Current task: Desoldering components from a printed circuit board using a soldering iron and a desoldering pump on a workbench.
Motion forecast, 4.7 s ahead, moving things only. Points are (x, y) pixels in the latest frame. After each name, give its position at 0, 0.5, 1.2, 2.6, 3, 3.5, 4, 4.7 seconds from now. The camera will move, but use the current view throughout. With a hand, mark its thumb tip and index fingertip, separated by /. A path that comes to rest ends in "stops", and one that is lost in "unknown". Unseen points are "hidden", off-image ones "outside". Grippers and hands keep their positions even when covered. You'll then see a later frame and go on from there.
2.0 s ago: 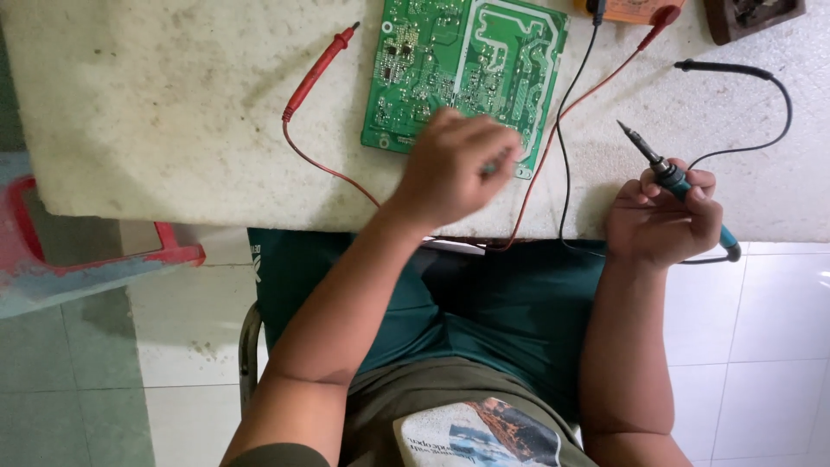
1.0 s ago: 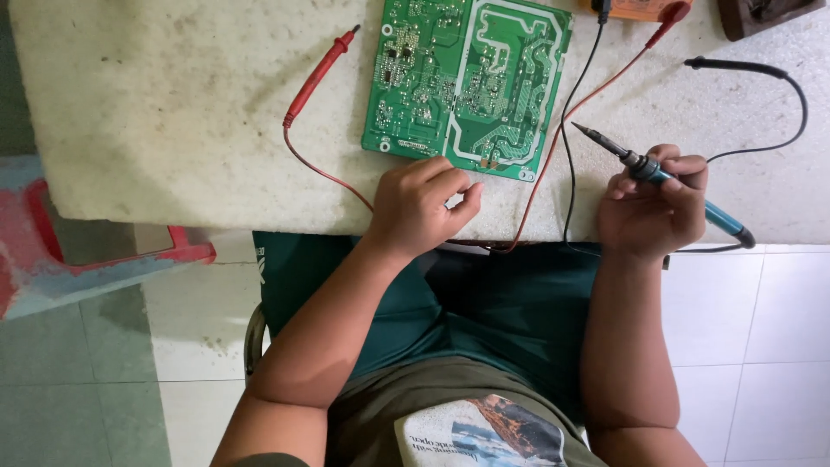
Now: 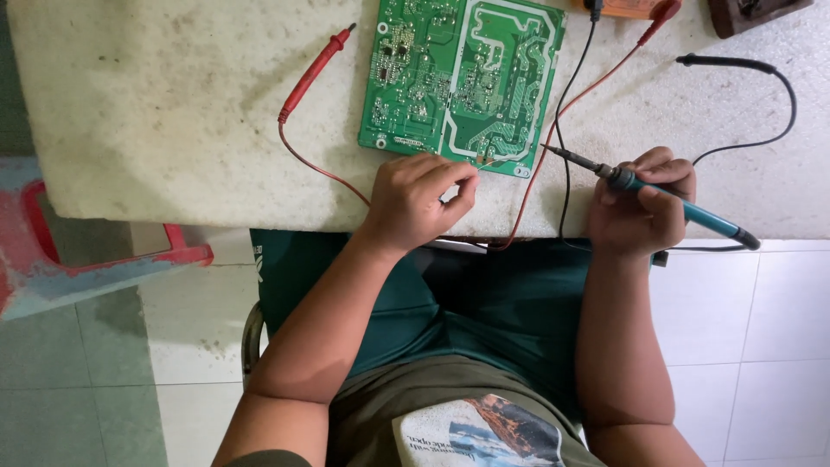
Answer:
left hand: (471, 170)/(471, 181) (471, 169)/(461, 188) (453, 165)/(451, 195) (468, 165)/(464, 189) stops
right hand: (643, 197)/(647, 186) (644, 196)/(647, 185) (645, 195)/(647, 184) (621, 196)/(622, 189) (619, 197)/(621, 190) (617, 194)/(621, 189) (618, 193)/(622, 188) (622, 195)/(628, 187)

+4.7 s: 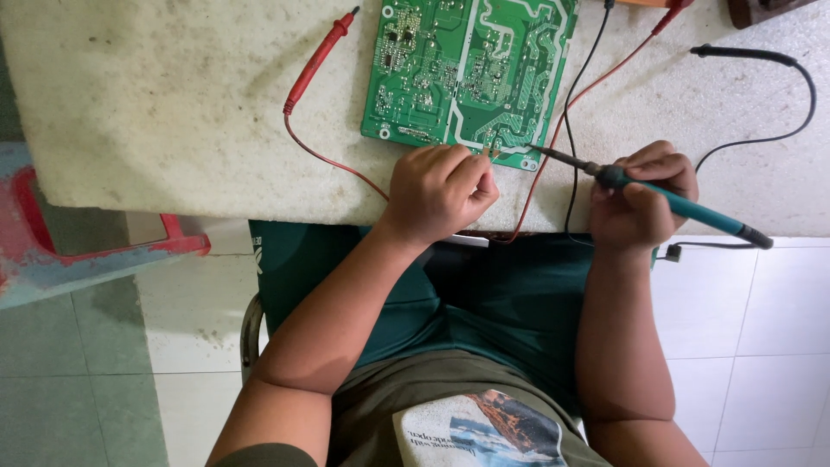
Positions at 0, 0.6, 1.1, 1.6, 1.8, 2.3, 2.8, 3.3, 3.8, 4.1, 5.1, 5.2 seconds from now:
teal soldering iron: (645, 192) (630, 189) (626, 187) (621, 194) (619, 194) (619, 193) (619, 193) (619, 192) (623, 189) (636, 183) (637, 173) (637, 171)
blue and yellow solder wire spool: hidden hidden hidden hidden hidden hidden hidden hidden (439, 186) (451, 147) (423, 129) (414, 123)
left hand: (478, 159)/(470, 184) (453, 161)/(449, 176) (454, 166)/(452, 178) (452, 166)/(450, 179) (452, 167)/(451, 180) (453, 167)/(449, 179) (453, 167)/(451, 179) (454, 167)/(452, 179) (454, 167)/(451, 174) (465, 132)/(464, 141) (447, 159)/(431, 90) (431, 146)/(422, 92)
right hand: (631, 191)/(638, 183) (625, 185)/(635, 182) (613, 189)/(625, 184) (603, 192)/(612, 188) (596, 191)/(606, 188) (595, 190)/(604, 187) (595, 188)/(604, 186) (595, 188)/(605, 185) (610, 189)/(618, 185) (628, 184)/(638, 178) (630, 177)/(636, 168) (631, 177)/(637, 168)

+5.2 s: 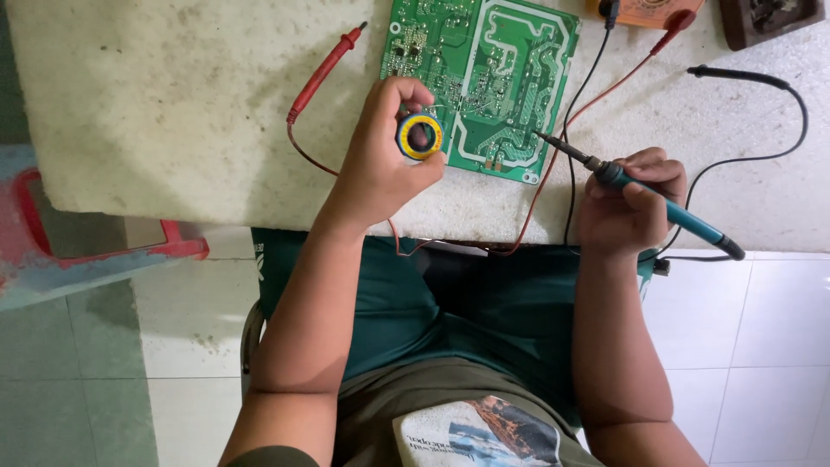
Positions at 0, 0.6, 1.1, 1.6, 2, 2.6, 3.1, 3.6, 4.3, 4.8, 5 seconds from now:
blue and yellow solder wire spool: (419, 136) (416, 134) (428, 132) (434, 142) (450, 172) (454, 178) (452, 173) (452, 165) (453, 174) stops
left hand: (435, 159)/(428, 107) (441, 135)/(440, 112) (465, 136)/(456, 119) (468, 142)/(459, 124) (469, 178)/(464, 151) (461, 172)/(461, 152) (455, 170)/(465, 142) (456, 159)/(457, 139) (472, 176)/(461, 151) stops
right hand: (629, 192)/(635, 183) (630, 192)/(636, 182) (631, 190)/(636, 182) (633, 191)/(639, 182) (633, 191)/(639, 182) (634, 190)/(639, 181) (633, 190)/(639, 181) (628, 189)/(635, 183) (620, 189)/(628, 184) (617, 190)/(623, 182) (611, 185)/(619, 181)

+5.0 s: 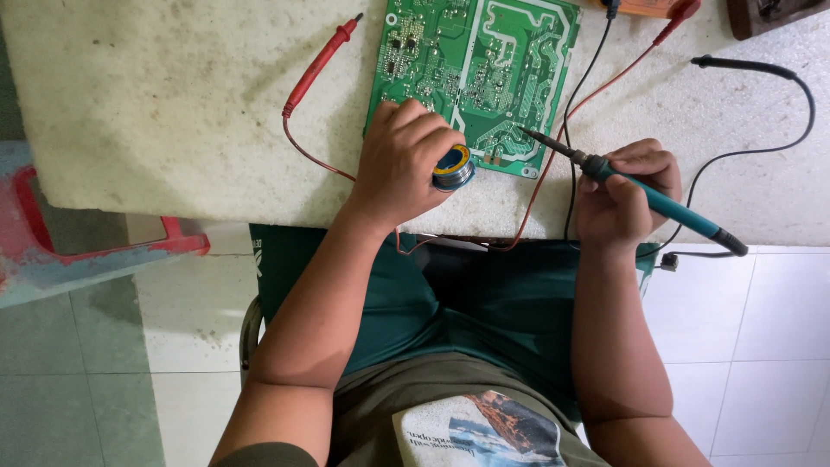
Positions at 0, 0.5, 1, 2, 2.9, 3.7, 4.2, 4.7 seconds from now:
teal soldering iron: (629, 185) (627, 186) (626, 185) (636, 178) (623, 182) (617, 192) (606, 169) (573, 164)
blue and yellow solder wire spool: (451, 167) (453, 167) (453, 167) (442, 166) (458, 220) (465, 233) (399, 150) (393, 145)
left hand: (468, 166)/(457, 144) (467, 167)/(457, 143) (467, 166)/(457, 144) (458, 168)/(451, 152) (483, 221)/(479, 206) (484, 227)/(490, 211) (413, 149)/(405, 133) (414, 148)/(400, 135)
right hand: (613, 179)/(621, 175) (607, 178)/(616, 175) (606, 177)/(614, 174) (623, 168)/(634, 161) (573, 178)/(611, 179) (549, 179)/(595, 193) (661, 163)/(642, 113) (553, 129)/(572, 139)

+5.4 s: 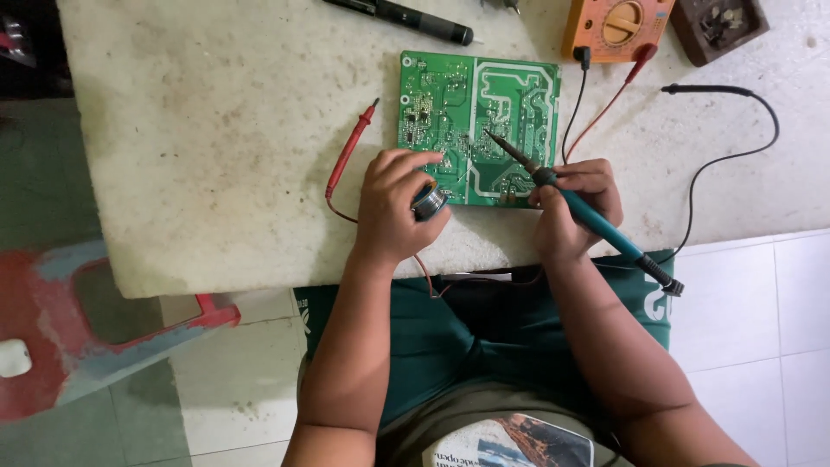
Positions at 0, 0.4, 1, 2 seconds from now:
right hand: (547, 182)/(562, 186) (546, 188)/(561, 193) (550, 203)/(563, 204) (549, 201)/(560, 201)

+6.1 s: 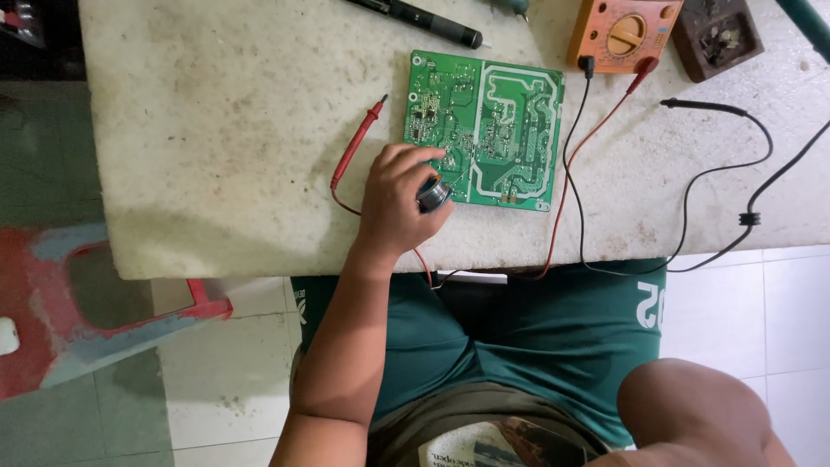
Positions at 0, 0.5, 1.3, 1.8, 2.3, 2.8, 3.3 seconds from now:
teal soldering iron: (803, 17) (803, 17) (803, 17) (803, 17) (799, 11) (802, 14) (800, 0)
blue and yellow solder wire spool: (432, 195) (432, 197) (432, 194) (430, 194) (432, 193) (429, 192) (402, 167)
left hand: (439, 195)/(433, 186) (442, 195)/(434, 187) (442, 197)/(432, 188) (448, 197)/(433, 186) (448, 196)/(434, 185) (448, 191)/(438, 177) (439, 157)/(426, 143)

